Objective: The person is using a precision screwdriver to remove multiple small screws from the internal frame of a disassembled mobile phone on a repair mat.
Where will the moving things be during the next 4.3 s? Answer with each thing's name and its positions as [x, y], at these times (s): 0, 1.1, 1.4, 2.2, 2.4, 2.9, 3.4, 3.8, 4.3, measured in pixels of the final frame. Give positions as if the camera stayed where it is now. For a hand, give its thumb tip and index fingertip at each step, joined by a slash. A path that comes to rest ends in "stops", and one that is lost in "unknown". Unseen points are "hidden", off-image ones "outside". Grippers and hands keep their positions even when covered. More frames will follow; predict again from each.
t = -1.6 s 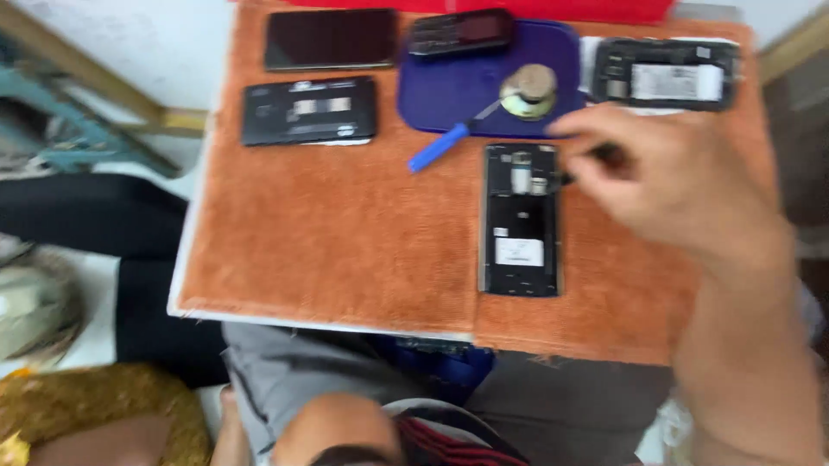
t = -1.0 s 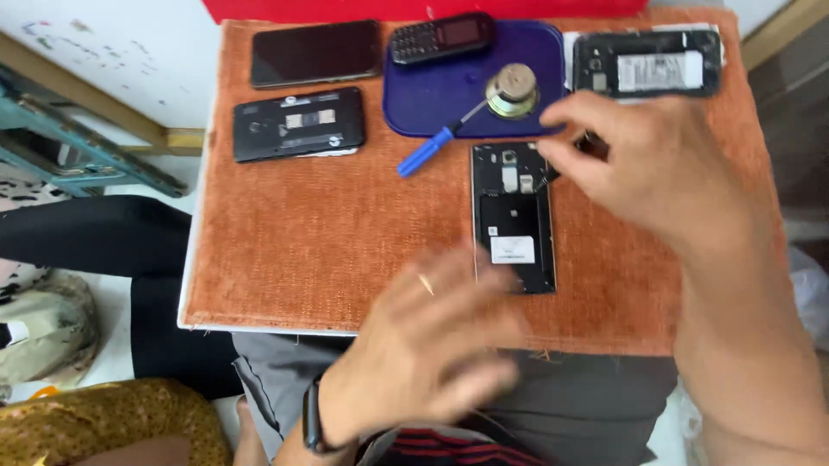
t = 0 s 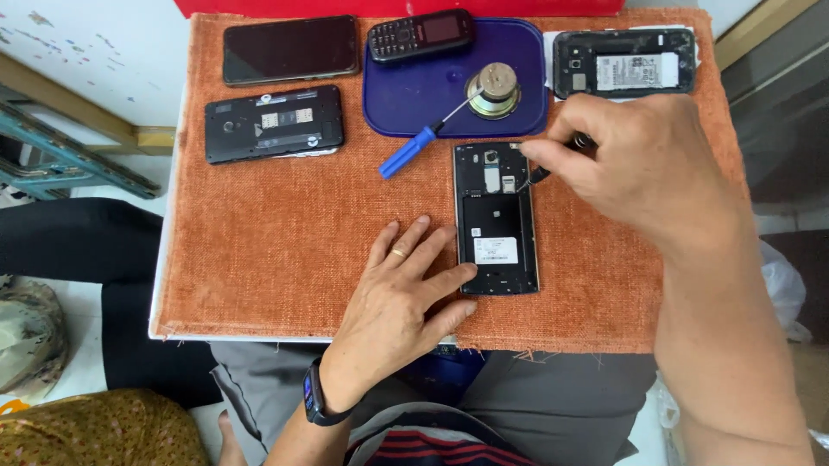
black precision screwdriver: [565, 151] [547, 156] [555, 147] [555, 146] [551, 150] [558, 147] [557, 146] [548, 154] [554, 149]
right hand: [534, 143]/[556, 145] [536, 152]/[516, 142] [542, 156]/[511, 121] [530, 143]/[511, 119] [535, 158]/[500, 119] [529, 145]/[518, 118] [534, 146]/[510, 112] [539, 156]/[500, 121] [527, 146]/[511, 115]

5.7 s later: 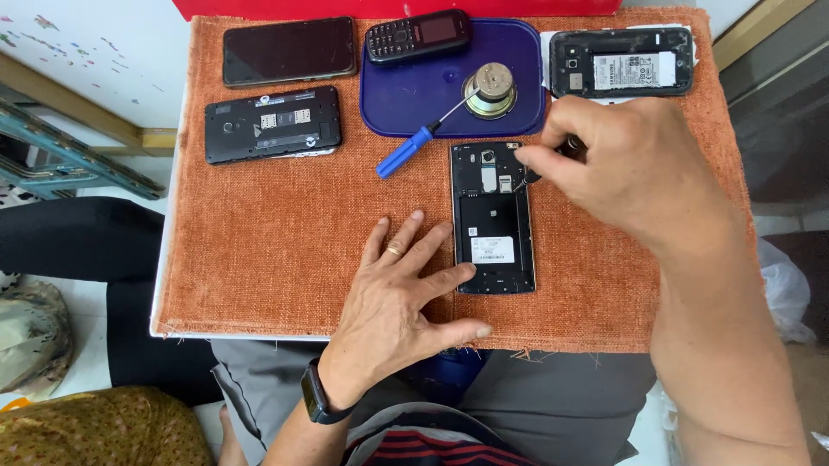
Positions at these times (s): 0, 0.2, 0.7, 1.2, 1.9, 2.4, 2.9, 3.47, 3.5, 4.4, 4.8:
black precision screwdriver: [561, 153] [542, 155] [548, 151] [544, 156] [548, 155] [548, 151] [547, 152] [543, 155] [546, 155] [545, 158] [541, 163]
left hand: [488, 335]/[471, 270] [481, 318]/[471, 271] [474, 308]/[471, 270] [476, 310]/[472, 272] [488, 337]/[470, 268] [486, 329]/[471, 266] [481, 316]/[471, 267] [477, 315]/[471, 267] [477, 315]/[471, 267] [467, 299]/[472, 269] [469, 300]/[472, 269]
right hand: [529, 146]/[549, 150] [526, 157]/[497, 127] [520, 143]/[503, 126] [529, 153]/[499, 128] [522, 152]/[500, 128] [523, 163]/[503, 114] [521, 147]/[503, 122] [527, 159]/[492, 127] [525, 153]/[499, 126] [529, 159]/[502, 133] [525, 159]/[495, 137]

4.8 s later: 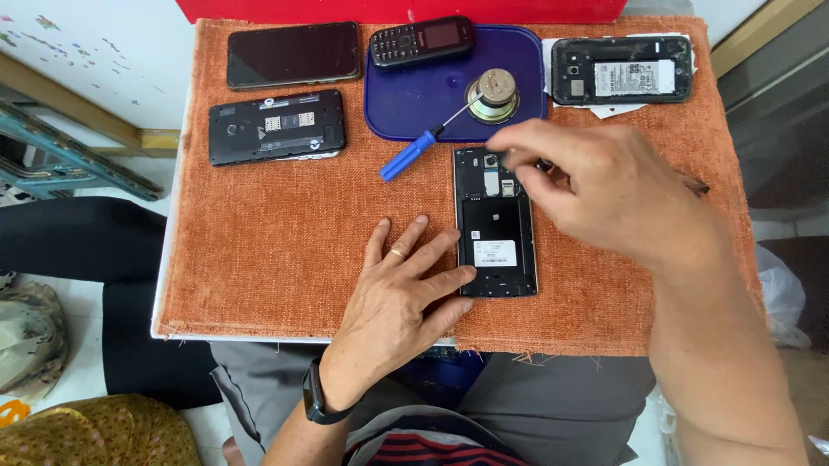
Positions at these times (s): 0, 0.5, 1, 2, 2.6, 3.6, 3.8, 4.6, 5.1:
black precision screwdriver: [543, 167] [546, 158] [552, 159] [544, 160] [542, 162] [545, 161] [553, 156] [559, 157] [549, 162]
left hand: [470, 303]/[473, 272] [473, 313]/[473, 273] [486, 347]/[478, 265] [418, 319]/[441, 289] [495, 352]/[477, 262] [478, 305]/[477, 267] stops
right hand: [526, 163]/[497, 142] [516, 146]/[505, 132] [527, 152]/[508, 123] [535, 166]/[496, 126] [532, 161]/[492, 130] [538, 151]/[497, 129] [523, 147]/[513, 127] [539, 144]/[551, 150] [523, 147]/[503, 127]

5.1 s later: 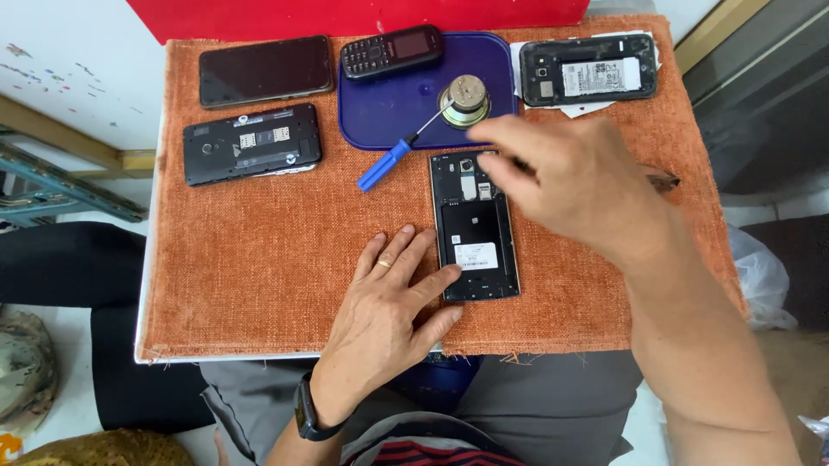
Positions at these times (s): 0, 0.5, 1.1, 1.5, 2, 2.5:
right hand: [493, 151]/[473, 133] [501, 147]/[472, 127] [499, 150]/[477, 130] [502, 142]/[491, 124] [501, 164]/[461, 133] [493, 148]/[474, 121]

